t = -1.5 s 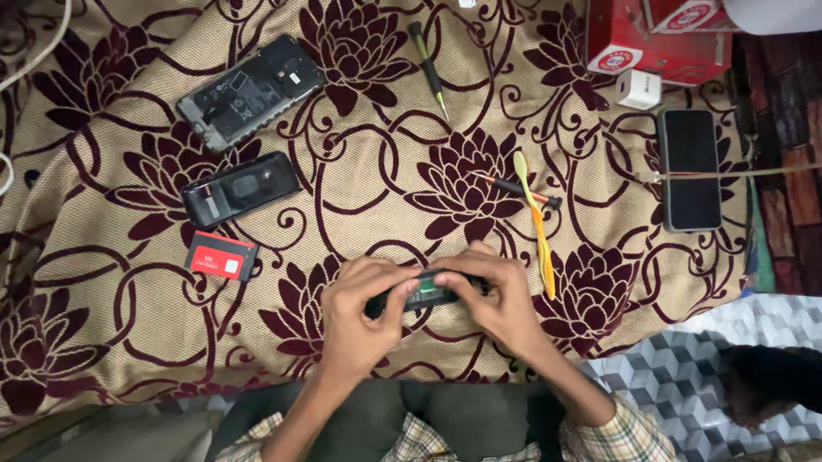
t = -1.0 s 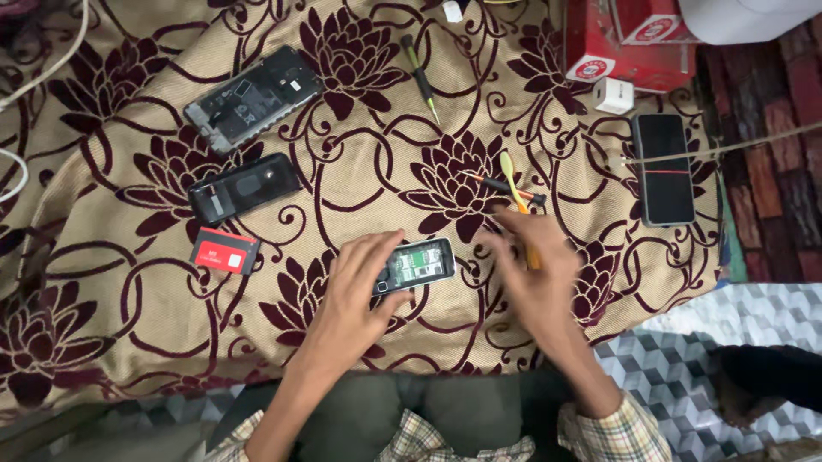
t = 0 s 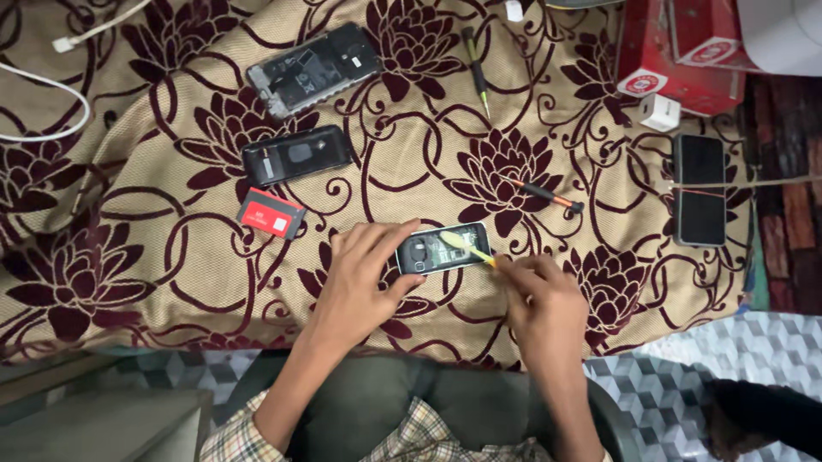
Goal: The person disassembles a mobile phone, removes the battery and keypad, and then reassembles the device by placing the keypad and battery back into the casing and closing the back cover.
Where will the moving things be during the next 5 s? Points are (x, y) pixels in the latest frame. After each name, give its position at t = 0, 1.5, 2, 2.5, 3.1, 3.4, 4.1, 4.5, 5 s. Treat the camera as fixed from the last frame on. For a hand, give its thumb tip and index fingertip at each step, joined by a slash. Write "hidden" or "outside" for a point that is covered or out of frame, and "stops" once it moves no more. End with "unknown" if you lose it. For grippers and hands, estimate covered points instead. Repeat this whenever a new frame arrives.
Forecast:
yellow toothbrush: (492, 262) (523, 261) (558, 214) (531, 232) stops
black feature phone body frame: (442, 249) (450, 249) (451, 250) (450, 256) (452, 264) (441, 259) (436, 243) (447, 236) (428, 250)
silver-edged phone front cover: hidden hidden hidden hidden (452, 264) (441, 259) (449, 240) (453, 229) hidden
black phone keypad: hidden hidden hidden hidden (468, 271) (471, 258) (480, 228) hidden hidden
left hand: (420, 285)/(414, 220) (420, 278)/(422, 242) (423, 279)/(423, 238) (421, 274)/(423, 236) (427, 299)/(425, 224) (418, 283)/(409, 213) (410, 267)/(391, 204) (400, 265)/(408, 231) (421, 264)/(413, 228)
right hand: (504, 279)/(497, 257) (520, 268)/(518, 259) (534, 242)/(558, 211) (471, 261)/(486, 221) (457, 300)/(466, 248) (440, 266)/(441, 234) (422, 254)/(390, 227) (426, 275)/(402, 246) (449, 267)/(426, 234)

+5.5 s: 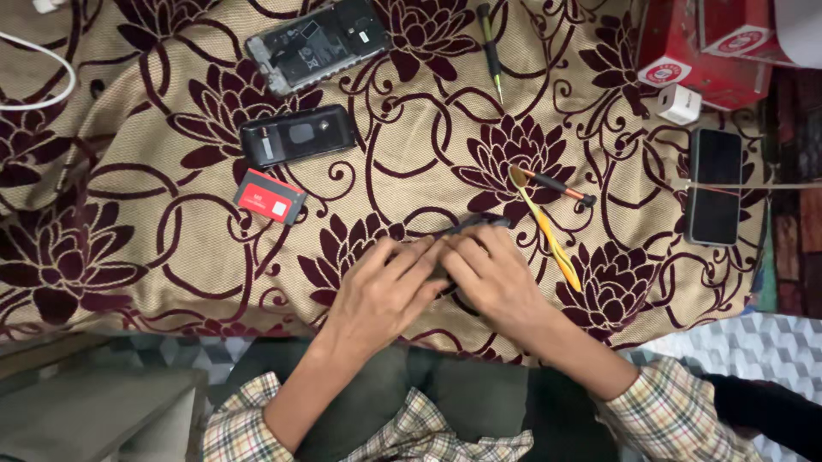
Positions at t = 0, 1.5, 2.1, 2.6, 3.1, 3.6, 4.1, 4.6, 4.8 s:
black feature phone body frame: (462, 234) (411, 232) (422, 234) (422, 231) (420, 233) (443, 245) (431, 243) (443, 211) (425, 210)
silver-edged phone front cover: hidden (416, 230) (428, 231) (427, 230) (426, 231) (452, 240) (514, 234) (514, 217) (514, 217)
black phone keypad: hidden hidden hidden hidden (438, 262) (460, 268) (460, 276) (465, 263) (466, 255)
green circuit board with screen: hidden hidden hidden hidden hidden hidden (435, 233) (461, 232) (446, 227)
left hand: (444, 284)/(437, 239) (437, 239)/(441, 222) (447, 249)/(446, 221) (448, 248)/(442, 216) (396, 221)/(416, 198) (432, 236)/(433, 197) (399, 216)/(426, 192) (466, 193)/(423, 147) (435, 178)/(419, 151)
right hand: (454, 277)/(444, 246) (441, 219)/(431, 193) (444, 229)/(448, 197) (444, 222)/(448, 190) (428, 295)/(445, 231) (439, 281)/(481, 217) (501, 244)/(533, 196) (480, 274)/(500, 238) (460, 288)/(499, 235)

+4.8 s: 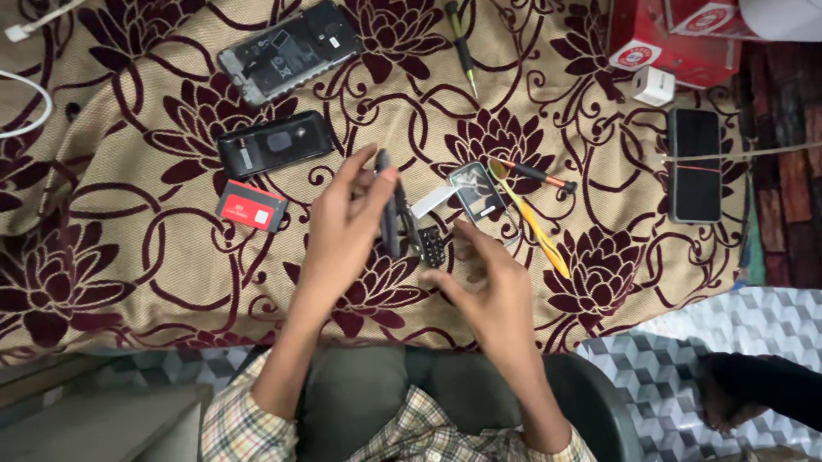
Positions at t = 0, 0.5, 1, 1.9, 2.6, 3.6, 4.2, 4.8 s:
black feature phone body frame: (388, 205) (376, 240) (374, 221) (385, 221) (393, 236) (385, 236) (388, 225) (375, 214)
black phone keypad: (430, 246) (433, 262) (423, 260) hidden hidden (426, 268) stops
green circuit board with screen: (410, 221) (394, 240) (392, 239) (389, 254) (399, 263) (409, 242) (405, 238) (432, 246)
left hand: (392, 174)/(379, 148) (358, 232)/(360, 185) (353, 259)/(364, 205) (340, 268)/(374, 228) (334, 251)/(346, 237) (347, 253)/(335, 220) (360, 248)/(346, 228) (369, 252)/(359, 217)
right hand: (427, 279)/(463, 225) (397, 279)/(421, 225) (399, 259)/(410, 229) (409, 263)/(406, 252) (416, 272)/(413, 265) (425, 244)/(410, 217) (435, 251)/(398, 221) (421, 266)/(424, 260)

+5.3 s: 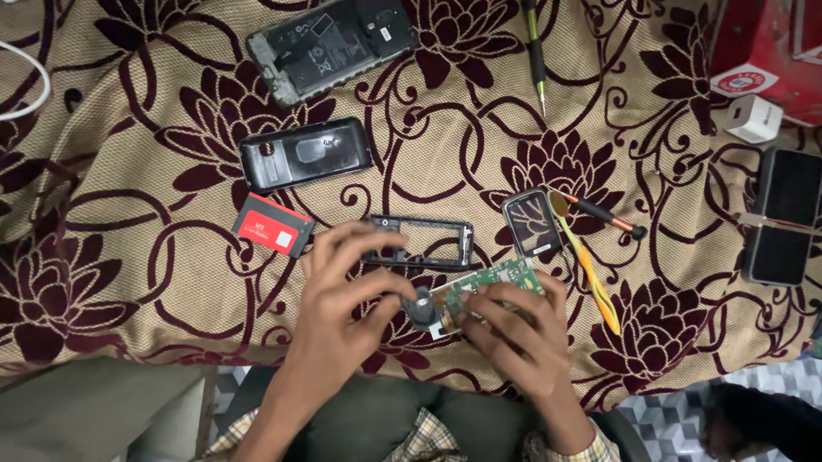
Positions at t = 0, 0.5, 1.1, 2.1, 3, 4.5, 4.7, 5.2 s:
green circuit board with screen: (484, 291) (484, 291) (487, 289) (477, 283) (470, 293) (457, 290) (458, 291) (448, 293)
left hand: (398, 305)/(406, 293) (407, 313)/(415, 300) (405, 330)/(442, 302) (431, 314)/(433, 277) (396, 311)/(406, 307) (411, 286)/(413, 260) (413, 289)/(425, 256) (401, 276)/(402, 251)
right hand: (458, 321)/(464, 323) (460, 321)/(466, 320) (458, 319)/(465, 322) (453, 316)/(462, 320) (437, 323)/(449, 315) (437, 315)/(435, 293) (447, 312)/(441, 292) (436, 325)/(442, 276)

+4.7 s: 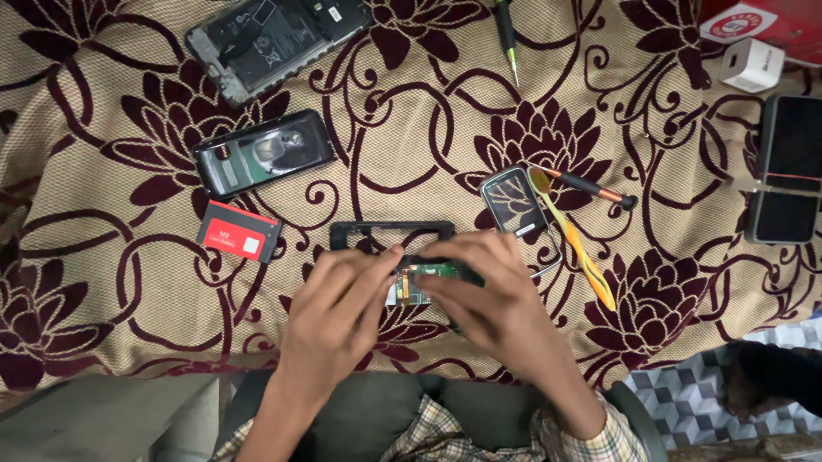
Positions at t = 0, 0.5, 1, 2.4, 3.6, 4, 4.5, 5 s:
green circuit board with screen: (437, 280) (426, 283) (436, 274) (396, 255) (392, 261) (412, 269) stops
left hand: (389, 280)/(397, 247) (375, 269)/(371, 243) (370, 268)/(364, 239) (345, 268)/(364, 230) (356, 273)/(373, 238) (374, 279)/(393, 241) (384, 282)/(412, 233) (352, 266)/(366, 233)
right hand: (428, 301)/(420, 281) (419, 315)/(419, 264) (434, 308)/(430, 290) (419, 277)/(381, 243) (420, 280)/(400, 263) (437, 299)/(409, 276) (432, 282)/(426, 263) (434, 278)/(430, 272)

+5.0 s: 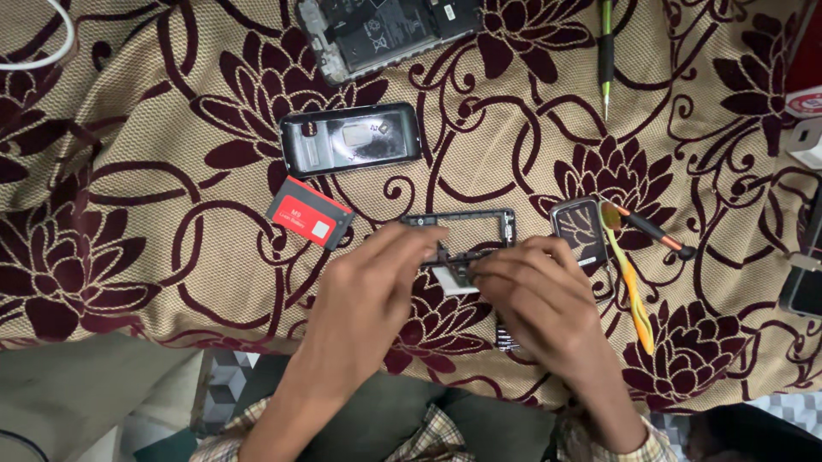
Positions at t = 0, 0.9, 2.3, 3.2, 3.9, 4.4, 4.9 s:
green circuit board with screen: (467, 275) (466, 239) (456, 238) (472, 279) (458, 279) (454, 272) (467, 240)
left hand: (415, 262)/(437, 232) (400, 247)/(408, 229) (389, 250)/(395, 235) (403, 264)/(413, 245) (402, 256)/(418, 235) (400, 247)/(406, 226) (394, 250)/(398, 238)
right hand: (482, 286)/(483, 281) (462, 271)/(460, 215) (457, 270)/(456, 225) (458, 293)/(450, 271) (474, 315)/(466, 277) (485, 294)/(475, 270) (467, 277)/(469, 231)

